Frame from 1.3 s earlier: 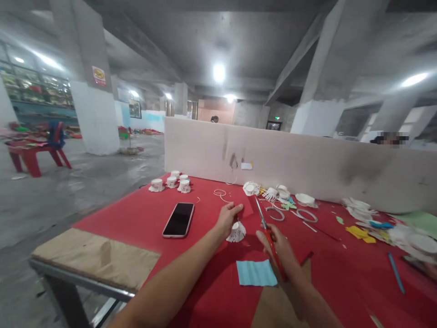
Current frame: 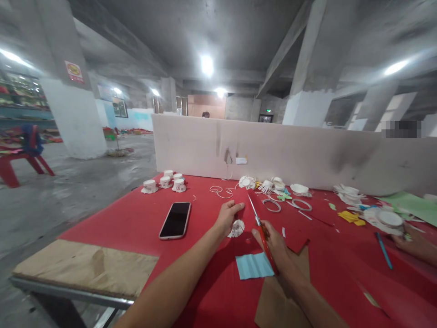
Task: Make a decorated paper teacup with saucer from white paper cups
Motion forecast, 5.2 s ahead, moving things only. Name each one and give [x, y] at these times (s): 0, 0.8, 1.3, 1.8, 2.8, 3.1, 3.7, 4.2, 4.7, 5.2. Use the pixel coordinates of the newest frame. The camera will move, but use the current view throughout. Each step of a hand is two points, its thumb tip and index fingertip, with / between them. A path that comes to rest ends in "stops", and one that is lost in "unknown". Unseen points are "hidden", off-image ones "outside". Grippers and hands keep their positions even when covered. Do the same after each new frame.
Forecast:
scissors with red and yellow handles: [262, 235] [263, 233] [262, 231] [297, 225] [332, 248] stops
red paper strip: [247, 205] [248, 206] [248, 206] [247, 206] [244, 217] [245, 225] [248, 235] [248, 245] [250, 251] [251, 250]
light blue paper strip: [255, 266] [255, 266] [255, 266] [255, 266] [266, 220] [268, 219] stops
left hand: [246, 205]/[243, 208] [247, 207]/[244, 209] [248, 208]/[243, 212] [247, 207]/[240, 212] [245, 217]/[236, 221] [247, 224]/[238, 232] [249, 231]/[246, 230] [249, 244]/[248, 233] [247, 256]/[247, 259] [247, 252]/[246, 258]
right hand: [253, 232]/[255, 229] [253, 227]/[255, 228] [256, 224]/[254, 223] [289, 225]/[292, 222] [273, 218]/[271, 211] unknown

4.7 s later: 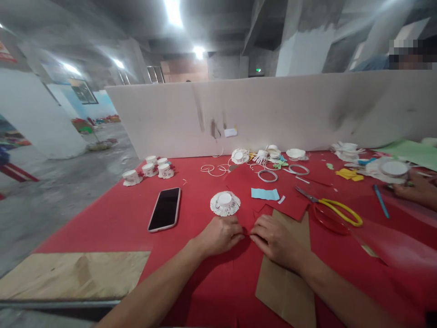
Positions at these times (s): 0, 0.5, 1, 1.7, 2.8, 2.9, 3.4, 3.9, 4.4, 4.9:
red paper strip: [247, 230] [247, 228] [248, 227] [247, 229] [248, 229] [248, 229] [247, 229] [251, 244] [249, 238] [248, 236]
left hand: [243, 236]/[244, 237] [243, 231]/[243, 236] [241, 231]/[243, 233] [238, 231]/[242, 232] [244, 234]/[241, 236] [245, 235]/[242, 235] [242, 233]/[240, 236] [249, 221]/[246, 229] [242, 227]/[246, 229] [241, 228]/[247, 232]
right hand: [254, 235]/[253, 239] [254, 234]/[252, 236] [254, 231]/[254, 237] [254, 231]/[255, 235] [254, 234]/[252, 236] [254, 233]/[253, 237] [254, 233]/[252, 235] [255, 223]/[255, 230] [254, 227]/[252, 231] [258, 232]/[251, 234]

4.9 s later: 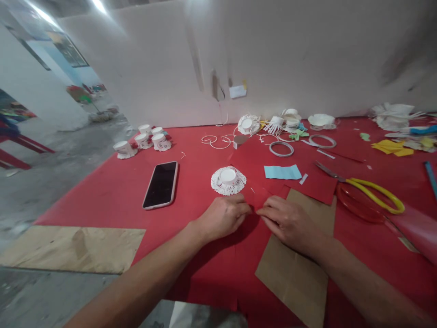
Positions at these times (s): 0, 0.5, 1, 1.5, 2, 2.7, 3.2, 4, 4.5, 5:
red paper strip: [253, 220] [253, 218] [254, 218] [255, 219] [257, 208] [256, 210] [256, 210] [256, 210] [258, 231] [256, 223]
left hand: [245, 211]/[252, 214] [247, 218]/[251, 219] [248, 214]/[251, 212] [249, 215]/[253, 215] [248, 219]/[250, 217] [248, 217]/[250, 219] [248, 216]/[250, 213] [250, 216]/[251, 217] [256, 215]/[253, 223] [250, 216]/[254, 217]
right hand: [265, 216]/[257, 217] [261, 214]/[259, 216] [262, 217]/[261, 218] [263, 216]/[261, 220] [272, 218]/[261, 220] [262, 217]/[262, 223] [262, 214]/[263, 219] [264, 213]/[262, 217] [264, 217]/[266, 227] [262, 214]/[259, 218]

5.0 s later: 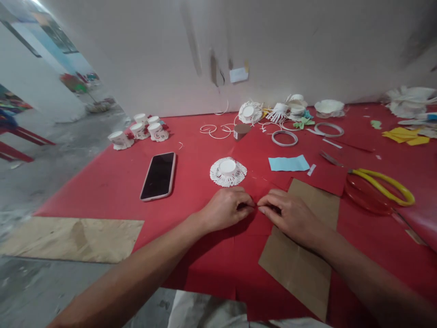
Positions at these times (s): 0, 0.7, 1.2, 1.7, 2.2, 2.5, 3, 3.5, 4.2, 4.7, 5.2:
red paper strip: [256, 215] [258, 198] [258, 201] [259, 207] [261, 209] [259, 202] [257, 205] [258, 204] [257, 205] [258, 212] [259, 207]
left hand: [250, 208]/[253, 209] [250, 213]/[247, 216] [251, 210]/[253, 211] [253, 214]/[252, 211] [251, 208]/[254, 205] [250, 214]/[248, 215] [249, 210]/[251, 212] [251, 209]/[254, 209] [251, 207]/[256, 207] [254, 208]/[258, 210] [250, 210]/[253, 212]
right hand: [263, 206]/[259, 210] [267, 214]/[261, 218] [265, 210]/[267, 215] [266, 216]/[269, 218] [272, 209]/[264, 211] [268, 212]/[261, 216] [264, 210]/[264, 218] [265, 208]/[260, 212] [265, 211]/[260, 209] [266, 210]/[260, 213] [266, 211]/[261, 214]

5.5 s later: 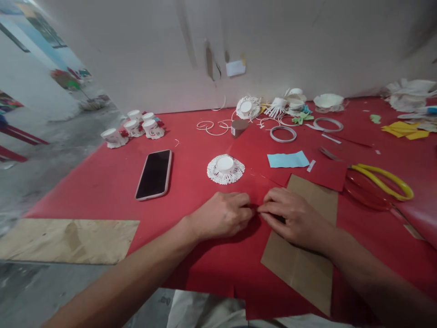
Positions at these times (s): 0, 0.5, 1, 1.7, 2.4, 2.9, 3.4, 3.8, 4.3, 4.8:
red paper strip: [256, 202] [256, 205] [257, 205] [255, 205] [255, 203] [255, 201] [255, 201] [256, 204] [265, 189] [282, 184]
left hand: [248, 215]/[245, 218] [252, 211]/[253, 211] [252, 211]/[252, 208] [250, 208]/[249, 209] [247, 204]/[248, 206] [248, 203]/[247, 202] [250, 204]/[248, 204] [250, 207]/[248, 207] [263, 193]/[257, 188] [281, 188]/[269, 183]
right hand: [264, 212]/[258, 215] [265, 212]/[263, 214] [265, 209]/[264, 214] [263, 210]/[259, 211] [263, 203]/[264, 208] [261, 204]/[260, 205] [262, 205]/[260, 205] [263, 207]/[261, 203] [271, 193]/[279, 183] [291, 198]/[285, 197]

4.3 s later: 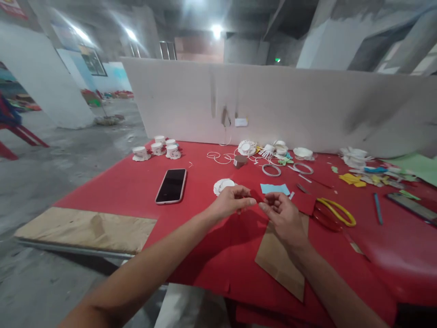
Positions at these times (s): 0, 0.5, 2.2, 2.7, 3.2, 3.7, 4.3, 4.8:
scissors with red and yellow handles: [328, 209] [328, 209] hidden [355, 248] [281, 235] [275, 230] [273, 228] [271, 228]
red paper strip: [257, 200] [268, 196] [254, 192] stops
left hand: [257, 200]/[253, 199] [267, 197]/[260, 197] [254, 192]/[248, 195] [255, 191]/[250, 191] [253, 189]/[249, 192] [253, 190]/[249, 191] stops
right hand: [261, 202]/[267, 198] [272, 204]/[269, 205] unknown

